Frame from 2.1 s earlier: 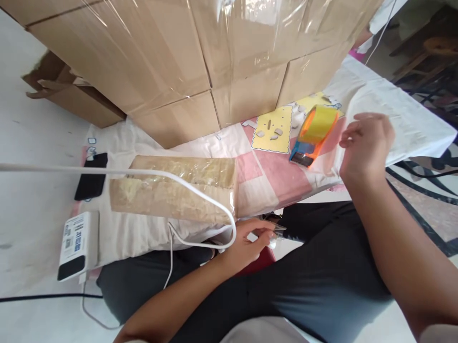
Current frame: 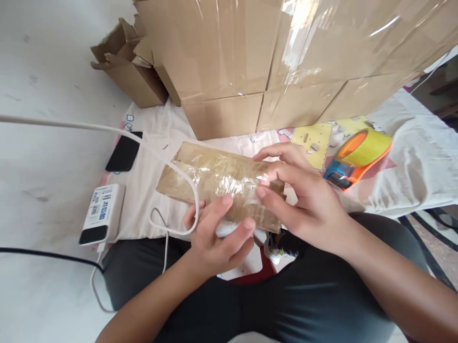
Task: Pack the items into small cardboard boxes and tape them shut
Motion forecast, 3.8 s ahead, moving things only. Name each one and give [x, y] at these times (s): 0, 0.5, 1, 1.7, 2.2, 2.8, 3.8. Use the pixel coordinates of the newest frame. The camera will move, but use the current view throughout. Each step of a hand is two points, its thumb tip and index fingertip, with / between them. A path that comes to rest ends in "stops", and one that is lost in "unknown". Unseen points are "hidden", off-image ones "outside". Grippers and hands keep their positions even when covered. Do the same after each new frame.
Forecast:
small taped cardboard box: [222, 186] [220, 183] [221, 177] [223, 172] [224, 175] stops
strip of clear tape: [247, 193] [248, 186] [260, 183] hidden hidden hidden hidden
left hand: [242, 226]/[254, 212] [245, 222]/[257, 207] [250, 206]/[263, 198] [254, 203]/[265, 192] [252, 206]/[264, 196] [251, 207]/[263, 199] [248, 211]/[261, 201]
right hand: [263, 189]/[268, 196] [260, 171]/[270, 160] [397, 127]/[399, 122] [300, 149]/[298, 146] [303, 149]/[294, 144] [286, 143]/[284, 142] [303, 146]/[300, 138]

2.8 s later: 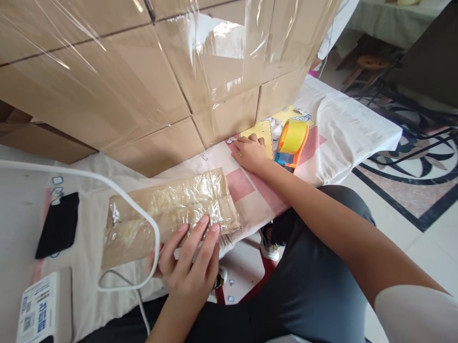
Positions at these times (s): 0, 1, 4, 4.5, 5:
small taped cardboard box: [170, 217] [174, 216] [197, 193] [202, 209] [200, 210]
small blue-edged white label: hidden [239, 149] [305, 181] [247, 216] [239, 207]
left hand: [213, 235]/[216, 226] [210, 241]/[215, 228] [211, 200]/[203, 172] [214, 233]/[212, 203] [212, 231]/[210, 202]
right hand: [234, 151]/[234, 149] [247, 151]/[241, 145] [308, 186]/[312, 177] [254, 213]/[252, 219] [247, 214]/[244, 198]

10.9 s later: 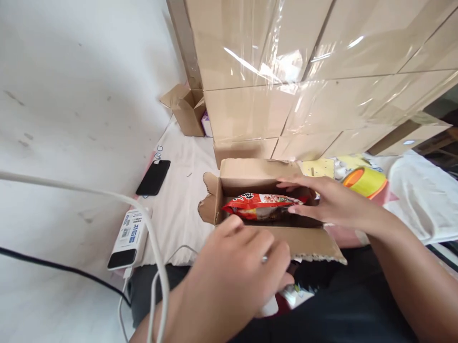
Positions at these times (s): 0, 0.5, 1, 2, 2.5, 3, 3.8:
red snack packet: [263, 205] [279, 211] stops
left hand: [284, 254]/[277, 249] [227, 195]/[219, 188] [227, 177]/[231, 175] [223, 177]/[224, 173] [222, 177]/[228, 174] unknown

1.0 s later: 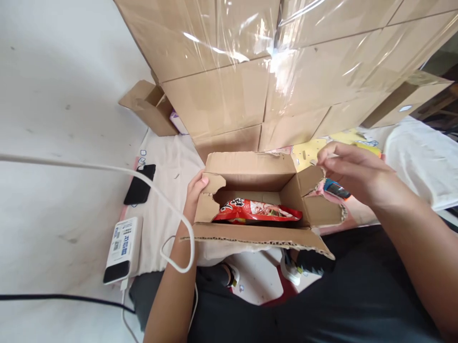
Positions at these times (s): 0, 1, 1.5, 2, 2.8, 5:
small cardboard box with torn flaps: [256, 200] [256, 204] [255, 203] [253, 203] [248, 192] [255, 185]
right hand: [322, 162]/[319, 165] [340, 212]/[321, 143] [315, 210]/[301, 155] [283, 179]/[299, 134] [299, 205]/[303, 142] [356, 152]/[348, 161]

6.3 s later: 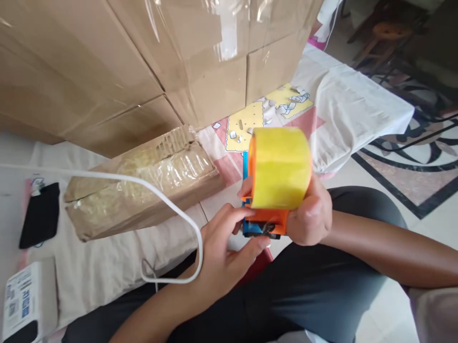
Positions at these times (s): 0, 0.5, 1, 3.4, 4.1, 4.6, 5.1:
orange and blue tape dispenser with yellow roll: [276, 181] [292, 154] [305, 133] [250, 170] [278, 129] [259, 141] [259, 141]
strip of clear tape: hidden [265, 227] [293, 220] [250, 232] [265, 225] [252, 240] [245, 234]
left hand: [267, 235]/[262, 219] [279, 252]/[289, 245] [293, 261]/[299, 260] [253, 243]/[261, 245] [259, 229]/[258, 242] [252, 239]/[262, 248] [247, 242]/[257, 231]

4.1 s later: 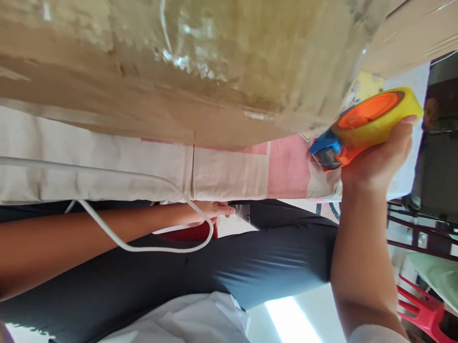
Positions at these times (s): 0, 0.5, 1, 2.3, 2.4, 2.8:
small cardboard box with torn flaps: [186, 67] [186, 67] [186, 67] [186, 67] [186, 67] [204, 61]
strip of clear tape: [245, 212] [240, 234] [245, 230] hidden hidden hidden
left hand: [238, 212]/[227, 221] [247, 237]/[245, 245] [239, 237]/[255, 229] unknown
right hand: [422, 116]/[403, 114] [280, 214]/[276, 224] [264, 219]/[250, 206] unknown

